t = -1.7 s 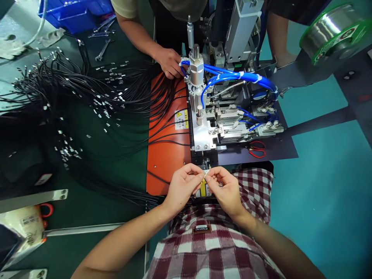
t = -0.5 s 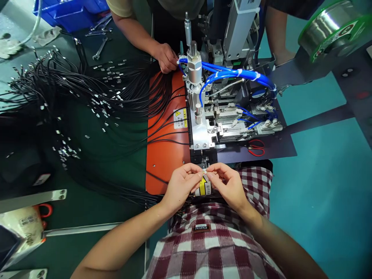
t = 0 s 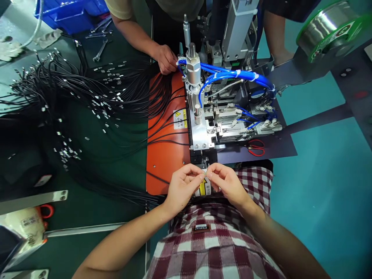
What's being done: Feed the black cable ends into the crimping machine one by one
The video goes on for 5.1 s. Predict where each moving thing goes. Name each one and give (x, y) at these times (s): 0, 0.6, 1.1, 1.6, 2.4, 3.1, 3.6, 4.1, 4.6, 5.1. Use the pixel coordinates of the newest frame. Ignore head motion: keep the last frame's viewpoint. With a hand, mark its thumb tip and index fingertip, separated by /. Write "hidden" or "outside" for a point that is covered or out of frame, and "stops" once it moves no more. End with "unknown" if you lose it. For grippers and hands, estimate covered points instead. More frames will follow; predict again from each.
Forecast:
black cable: (151, 174) (153, 173) (153, 165) stops
left hand: (205, 174)/(203, 176) (206, 171)/(204, 172) (197, 162)/(204, 160) (197, 165)/(205, 159) stops
right hand: (206, 172)/(209, 177) (209, 169)/(213, 174) (209, 157)/(211, 161) (209, 156)/(210, 161) (210, 157)/(210, 161) (211, 158)/(211, 161) (212, 158)/(211, 161) (211, 157)/(210, 157) stops

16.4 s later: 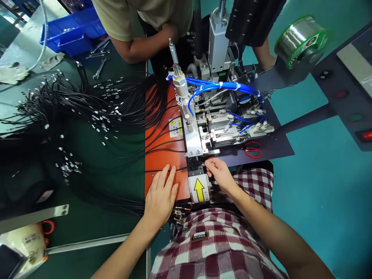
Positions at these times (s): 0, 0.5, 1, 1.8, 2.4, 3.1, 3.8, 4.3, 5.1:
black cable: hidden hidden (150, 208) (149, 181) stops
left hand: (175, 187)/(175, 169) (166, 174)/(172, 165) (159, 209)/(163, 209) (189, 186)/(192, 181) (195, 179)/(199, 180) (195, 179)/(198, 178) (199, 172)/(196, 177) (205, 180)/(202, 181) (204, 180)/(200, 183)
right hand: (205, 160)/(207, 167) (229, 168)/(226, 171) (227, 169)/(225, 173) (205, 177)/(206, 179) (206, 171)/(205, 176) (202, 178)/(201, 180) (205, 175)/(205, 177) stops

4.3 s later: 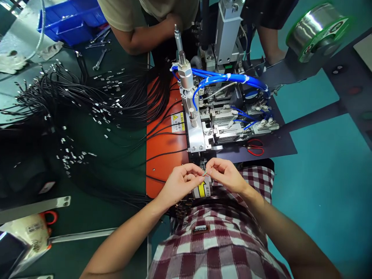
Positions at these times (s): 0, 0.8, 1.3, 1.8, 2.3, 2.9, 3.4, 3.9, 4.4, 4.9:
black cable: (151, 177) (151, 177) (151, 177) (151, 177) (152, 177) (151, 177) (152, 178) (152, 171) stops
left hand: (208, 176)/(204, 176) (207, 176)/(203, 179) (204, 172)/(201, 175) (203, 170)/(200, 173) (203, 171)/(200, 174) (203, 171)/(200, 175) (204, 174)/(203, 175) (199, 168)/(203, 168) (194, 166)/(202, 161) (195, 166)/(202, 161)
right hand: (205, 170)/(208, 174) (207, 171)/(206, 173) (203, 172)/(206, 175) (203, 172)/(205, 174) (203, 170)/(205, 174) (204, 170)/(203, 171) (205, 171)/(207, 176) (209, 163)/(211, 168) (207, 158)/(209, 162) (207, 157)/(209, 161)

